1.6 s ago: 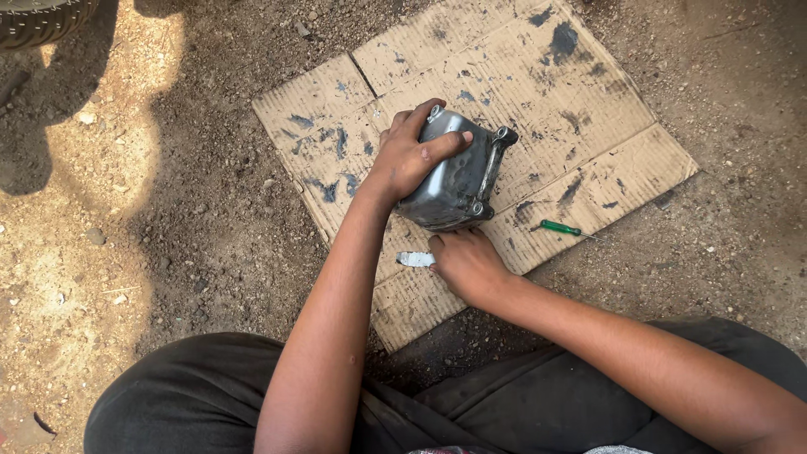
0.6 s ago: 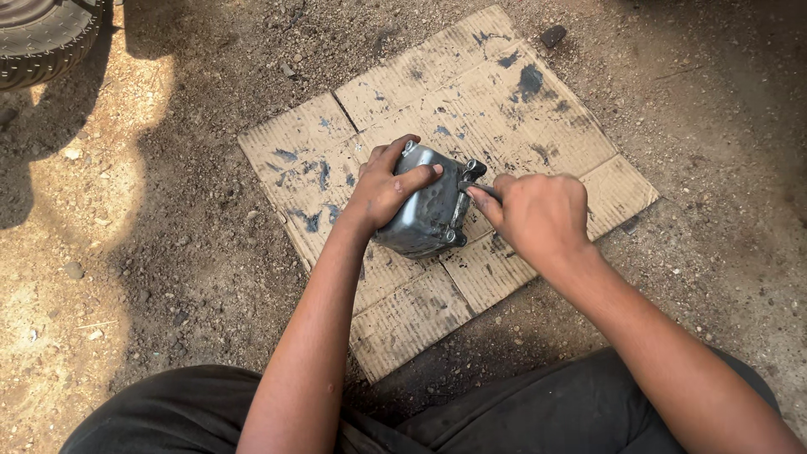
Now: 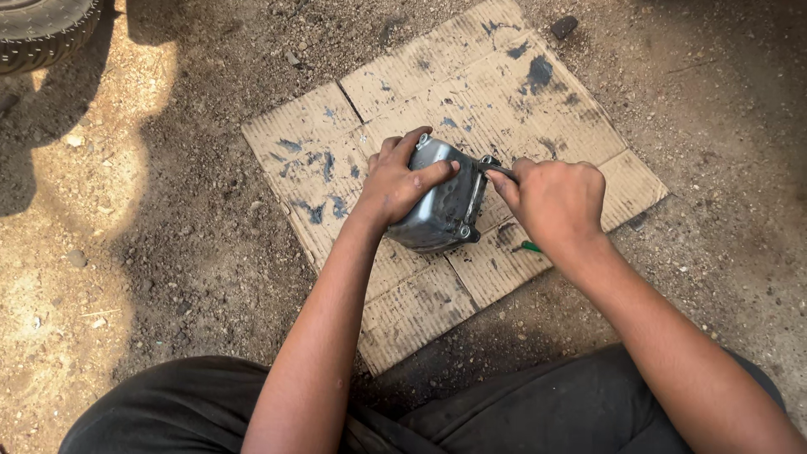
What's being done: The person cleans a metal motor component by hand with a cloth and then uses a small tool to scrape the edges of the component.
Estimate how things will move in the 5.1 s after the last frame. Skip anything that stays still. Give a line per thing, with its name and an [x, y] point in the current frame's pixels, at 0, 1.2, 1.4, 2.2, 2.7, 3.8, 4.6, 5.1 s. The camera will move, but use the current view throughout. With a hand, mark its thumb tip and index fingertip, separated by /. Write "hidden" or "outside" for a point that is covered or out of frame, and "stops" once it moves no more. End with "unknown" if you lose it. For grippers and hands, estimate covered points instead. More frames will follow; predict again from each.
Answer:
grey metal engine cover: [440, 195] [431, 194] [428, 198] [431, 186] [426, 196] [431, 202] [414, 191] [415, 193]
small flat metal scraper blade: [497, 170] [487, 186] [476, 212] [463, 223] [467, 221] [462, 228] [504, 177] [474, 178]
left hand: [453, 175]/[424, 132] [441, 173]/[425, 131] [441, 177]/[429, 130] [441, 173]/[434, 129] [434, 172]/[433, 126] [440, 180]/[426, 133] [384, 123]/[410, 141] [386, 129]/[406, 144]
right hand: [484, 188]/[523, 201] [481, 198]/[514, 216] [477, 201]/[508, 216] [480, 205]/[495, 219] [491, 204]/[501, 223] [486, 215]/[486, 227] [500, 192]/[490, 208] [494, 180]/[488, 177]

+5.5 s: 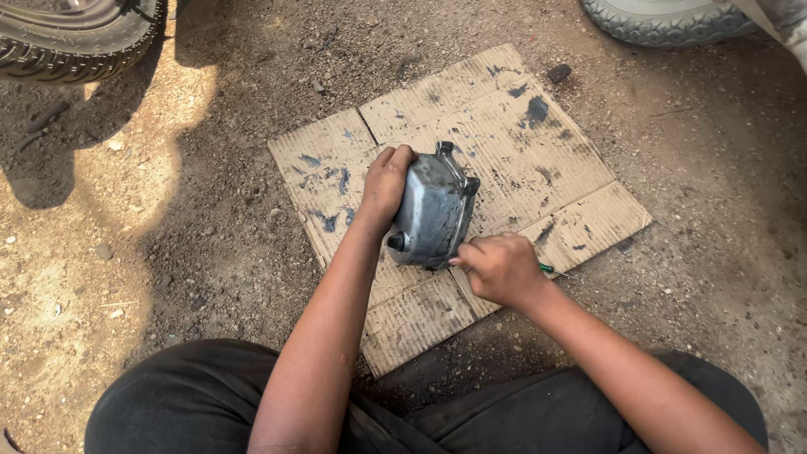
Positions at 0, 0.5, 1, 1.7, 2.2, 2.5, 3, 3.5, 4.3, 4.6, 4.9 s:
grey metal engine cover: [432, 208] [431, 213] [433, 214] [432, 214] [434, 214] [435, 213] [430, 212] [427, 230] [404, 231] [400, 233] [451, 224]
small flat metal scraper blade: [454, 259] [486, 211] [491, 213] [486, 209] [485, 224] [482, 224] [480, 220] [481, 213] [455, 230] [444, 226] [485, 188]
left hand: [410, 154]/[418, 164] [411, 158]/[420, 168] [410, 159]/[421, 171] [405, 157]/[418, 170] [405, 155]/[419, 169] [405, 155]/[419, 167] [402, 154]/[418, 167] [412, 155]/[419, 127] [329, 145]/[338, 158] [328, 146]/[339, 154] [402, 148]/[411, 163]
right hand: [469, 242]/[474, 255] [487, 208]/[515, 222] [484, 218]/[516, 229] [482, 218]/[513, 235] [477, 222]/[508, 235] [479, 222]/[508, 235] [473, 221]/[503, 231] [487, 216]/[474, 236] [469, 233]/[453, 240] [452, 232]/[452, 253] [497, 198]/[498, 223]

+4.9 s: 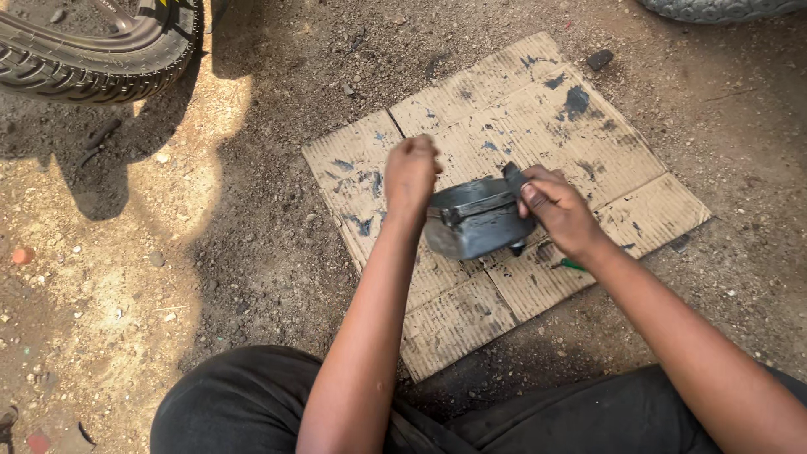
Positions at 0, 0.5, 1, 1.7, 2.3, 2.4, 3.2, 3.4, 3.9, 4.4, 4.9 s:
grey metal engine cover: [479, 218] [513, 189] [509, 198] [496, 190] [498, 194] [498, 190] stops
small flat metal scraper blade: [514, 179] [600, 127] [549, 175] [516, 193] [525, 171] [512, 201] [496, 212] [507, 196] [531, 174] [500, 219] [516, 188]
left hand: [426, 140]/[435, 156] [499, 193]/[498, 197] [504, 184]/[508, 203] [490, 177]/[491, 192] [489, 175]/[496, 208] [490, 173]/[495, 207] [479, 168]/[493, 198] [484, 170]/[496, 200] [485, 170]/[485, 207] [485, 170]/[484, 207] [478, 170]/[483, 203]
right hand: [528, 189]/[530, 216] [602, 138]/[587, 161] [548, 177]/[563, 187] [515, 197]/[533, 203] [522, 184]/[539, 196] [512, 200]/[529, 212] [500, 217]/[511, 219] [511, 199]/[525, 210] [522, 188]/[538, 201] [507, 210]/[519, 216] [507, 199]/[521, 217]

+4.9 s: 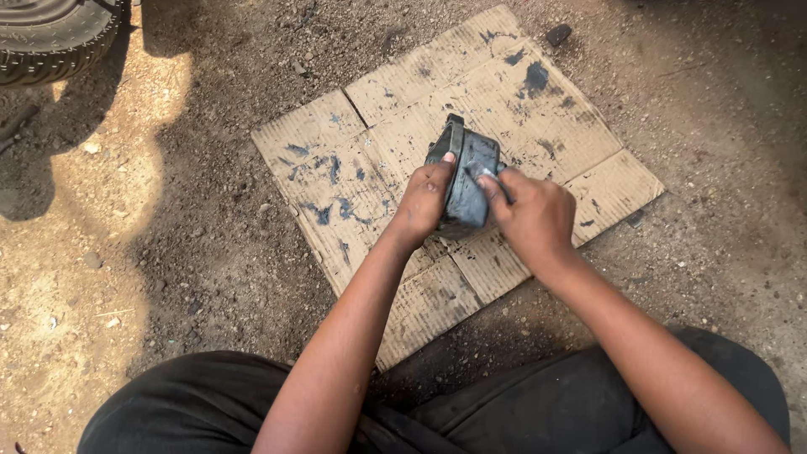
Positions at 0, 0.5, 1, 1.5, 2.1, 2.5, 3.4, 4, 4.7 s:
grey metal engine cover: [465, 178] [465, 179] [466, 177] [460, 184] [421, 215] [419, 224] [437, 229] stops
small flat metal scraper blade: [485, 178] [466, 220] [480, 181] [490, 178] [495, 184] [483, 175] [485, 184] [481, 184] [488, 180]
left hand: [447, 159]/[453, 193] [448, 159]/[461, 193] [449, 160]/[455, 193] [455, 163]/[458, 193] [419, 190]/[412, 204] [439, 181]/[440, 191] [465, 182]/[460, 188] [465, 183]/[461, 186] [463, 190]/[457, 186]
right hand: [477, 190]/[492, 207] [463, 214]/[479, 225] [473, 194]/[491, 209] [492, 186]/[514, 198] [511, 188]/[505, 183] [495, 183]/[503, 189] [496, 193]/[499, 200] [489, 192]/[492, 207] [497, 186]/[502, 197]

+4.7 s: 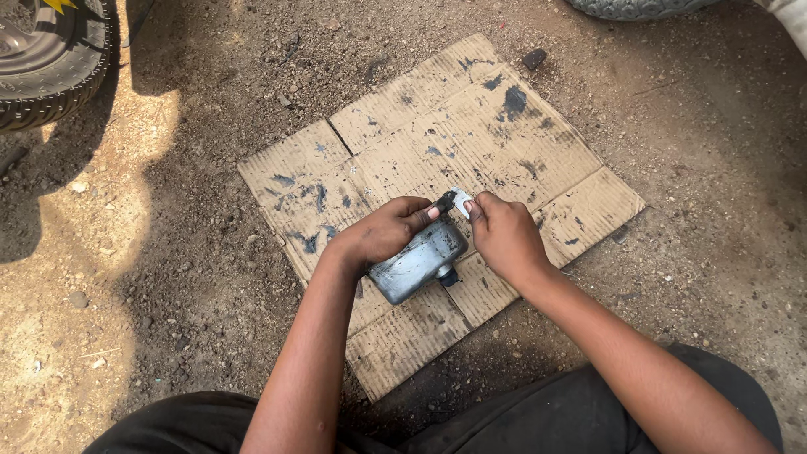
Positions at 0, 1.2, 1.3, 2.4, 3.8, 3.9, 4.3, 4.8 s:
small flat metal scraper blade: [463, 203] [462, 194] [482, 183] [458, 199] [451, 213] [451, 212] [443, 224] [474, 202]
left hand: [437, 215]/[433, 210] [443, 237]/[441, 222] [438, 238]/[438, 223] [450, 243]/[430, 192] [456, 258]/[433, 191] [460, 264]/[433, 192] [458, 266]/[433, 189] [468, 271]/[444, 196]
right hand: [472, 208]/[478, 219] [472, 205]/[473, 225] [490, 192]/[486, 210] [468, 207]/[479, 210] [456, 217]/[466, 239] [458, 217]/[464, 241] [452, 228]/[463, 252] [477, 204]/[494, 213]

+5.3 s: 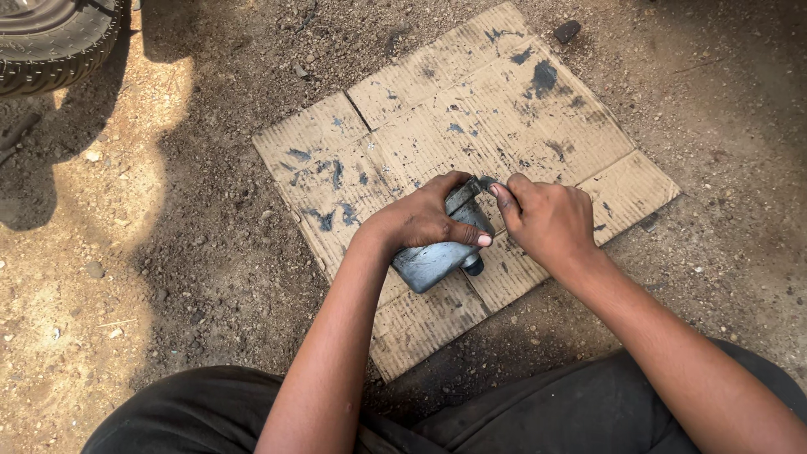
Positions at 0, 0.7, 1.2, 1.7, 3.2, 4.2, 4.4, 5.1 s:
small flat metal scraper blade: [489, 185] [497, 175] [485, 187] [531, 179] [569, 172] [555, 157] [529, 175] [498, 204]
left hand: [486, 249]/[462, 176] [486, 249]/[461, 178] [475, 241]/[451, 176] [471, 236]/[450, 173] [470, 230]/[449, 175] [474, 231]/[455, 176] [478, 234]/[456, 182] [470, 208]/[465, 216]
right hand: [494, 191]/[512, 200] [496, 187]/[516, 207] [491, 193]/[502, 215] [524, 177]/[522, 179] [567, 159]/[554, 168] [558, 182]/[565, 142] [536, 181]/[541, 182] [509, 203]/[512, 200]

